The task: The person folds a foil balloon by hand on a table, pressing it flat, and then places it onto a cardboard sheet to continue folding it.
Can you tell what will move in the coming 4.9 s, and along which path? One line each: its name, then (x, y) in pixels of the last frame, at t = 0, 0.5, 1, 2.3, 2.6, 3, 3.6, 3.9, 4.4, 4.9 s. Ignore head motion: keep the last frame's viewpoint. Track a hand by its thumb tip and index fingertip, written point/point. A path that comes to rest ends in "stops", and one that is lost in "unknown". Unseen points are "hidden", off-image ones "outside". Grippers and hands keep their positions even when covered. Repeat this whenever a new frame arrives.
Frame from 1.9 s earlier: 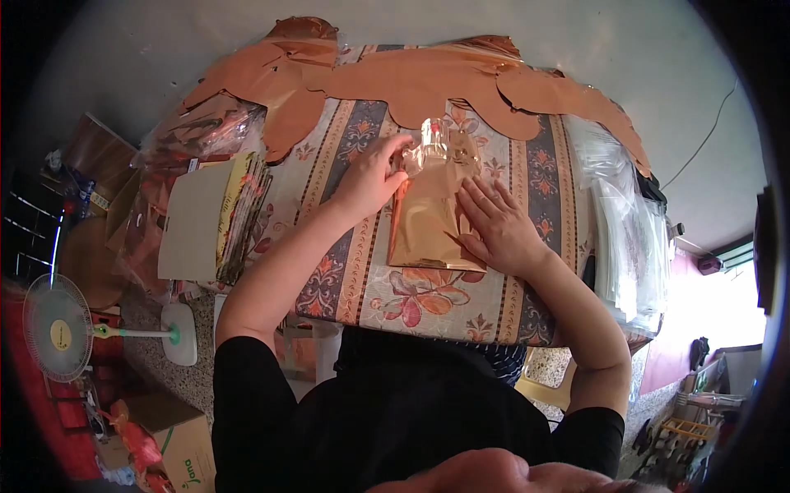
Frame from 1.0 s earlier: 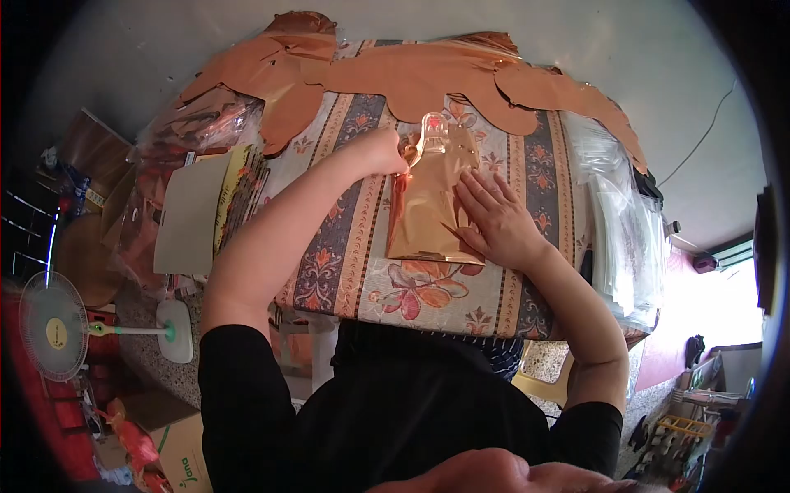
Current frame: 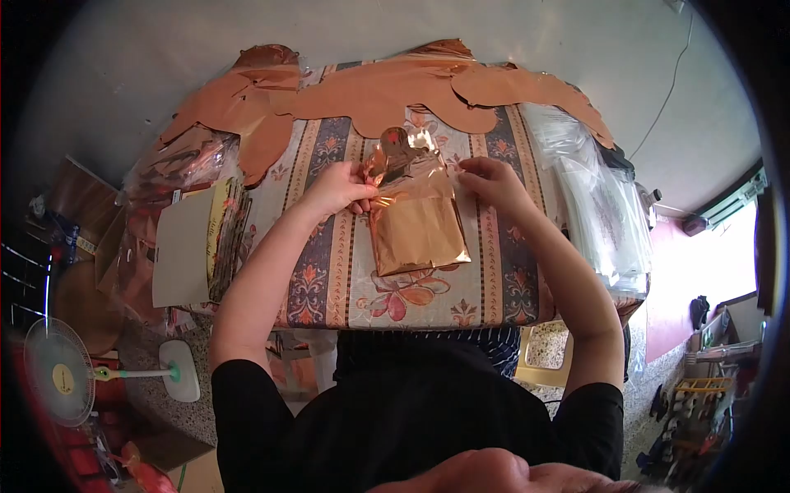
folded copper foil balloon: (413, 206) (411, 215) (413, 223) (432, 255) (437, 257) (435, 260) (432, 262) (424, 264) stops
left hand: (375, 191)/(369, 186) (373, 197)/(369, 192) (379, 205)/(376, 200) (393, 249)/(391, 246) (403, 265)/(406, 249) (400, 272)/(410, 252) (425, 298)/(419, 260) (424, 301)/(418, 264) (368, 258)/(376, 247) (401, 294)/(414, 259)
right hand: (461, 175)/(460, 167) (446, 190)/(450, 199) (445, 206)/(446, 202) (459, 228)/(456, 218) (467, 226)/(453, 210) (457, 223)/(443, 195) (446, 254)/(436, 212) (437, 254)/(425, 214) (433, 263)/(424, 214) (434, 262)/(426, 213)

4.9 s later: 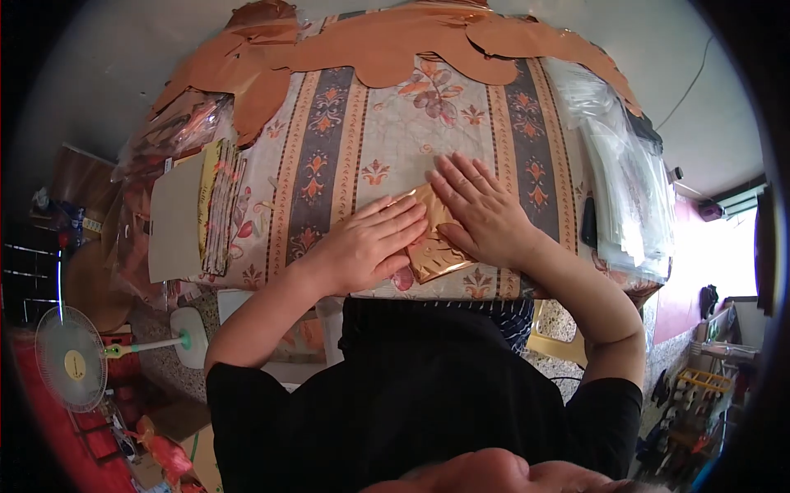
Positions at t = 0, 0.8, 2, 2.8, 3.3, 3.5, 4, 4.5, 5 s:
folded copper foil balloon: (433, 232) (448, 259) (468, 155) (458, 165) (460, 166) (461, 166) (529, 118) (516, 124) (472, 196)
grey cardboard sheet: (175, 219) (175, 219) (175, 219) (199, 212) (198, 209) (179, 193) (408, 191) (422, 199) (452, 197)
left hand: (408, 261)/(424, 221) (417, 284)/(430, 269) (260, 161)/(233, 140) (187, 205)/(166, 202) (167, 202)/(162, 203) (141, 191)/(139, 193) (354, 165)/(349, 149) (377, 199)/(374, 166) (407, 205)/(414, 164)
right hand: (446, 225)/(438, 170) (499, 190)/(462, 169) (488, 180)/(482, 180) (481, 191)/(476, 186) (483, 190)/(478, 187) (482, 192)/(480, 187) (543, 150)/(537, 132) (530, 155)/(526, 138) (495, 200)/(497, 201)

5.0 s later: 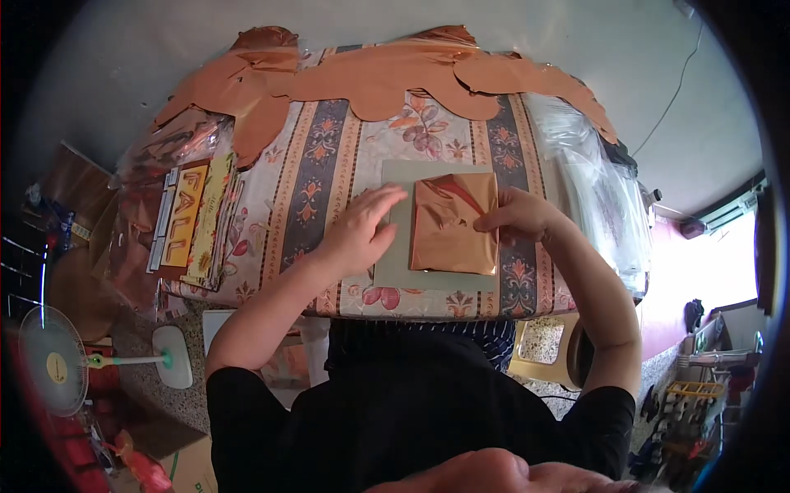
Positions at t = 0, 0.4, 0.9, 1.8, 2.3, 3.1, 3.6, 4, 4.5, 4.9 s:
left hand: (395, 230)/(402, 193) (434, 257)/(438, 210) (436, 258)/(441, 212) (432, 265)/(437, 187) (420, 271)/(440, 196) unknown
right hand: (475, 227)/(478, 227) (472, 226)/(477, 227) (453, 242)/(457, 188) (446, 255)/(460, 186) (526, 179)/(505, 166) (481, 253)/(488, 202) (472, 217)/(468, 178) (468, 214)/(463, 176) (466, 213)/(464, 176) unknown

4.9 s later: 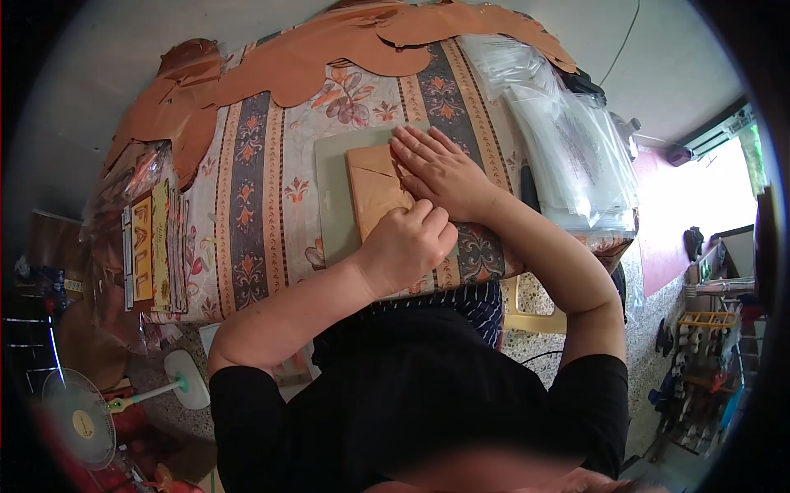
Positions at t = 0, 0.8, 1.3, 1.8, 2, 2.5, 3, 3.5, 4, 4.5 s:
folded copper foil balloon: (395, 192) (394, 191) (395, 191) (397, 192) (396, 194) (396, 194) (403, 192) (465, 172) (477, 162) (479, 160)
grey cardboard sheet: (384, 196) (384, 196) (384, 196) (384, 196) (384, 196) (384, 196) (387, 197) (448, 177) (458, 167) (460, 165)
left hand: (436, 241)/(431, 240) (443, 242)/(441, 236) (437, 244)/(437, 242) (404, 262)/(413, 245) (382, 251)/(372, 245) (382, 244)/(372, 163) (379, 243)/(368, 166) (442, 217)/(434, 143) (454, 208)/(445, 134) (457, 208)/(447, 133)

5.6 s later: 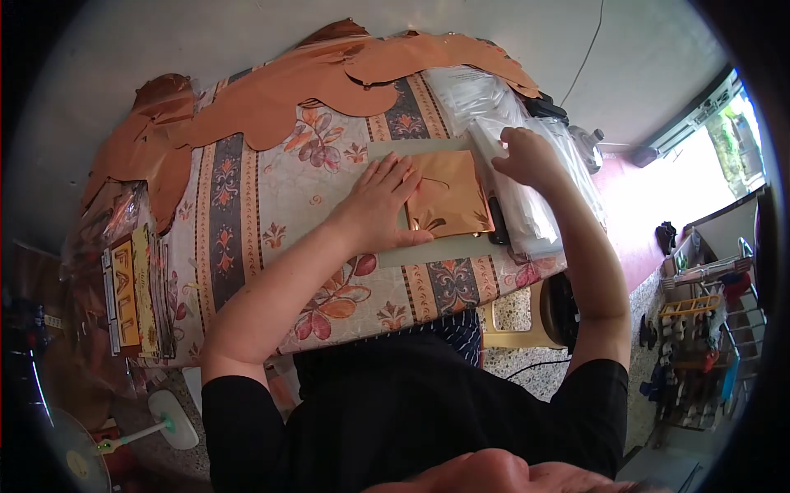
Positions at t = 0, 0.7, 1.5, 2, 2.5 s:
left hand: (426, 239)/(414, 169) (426, 239)/(415, 169) (369, 249)/(366, 188) (309, 262)/(307, 226) (289, 248)/(290, 228)
right hand: (495, 163)/(505, 146) (436, 192)/(440, 153) (431, 191)/(449, 151) (431, 186)/(452, 147) (504, 200)/(497, 160)

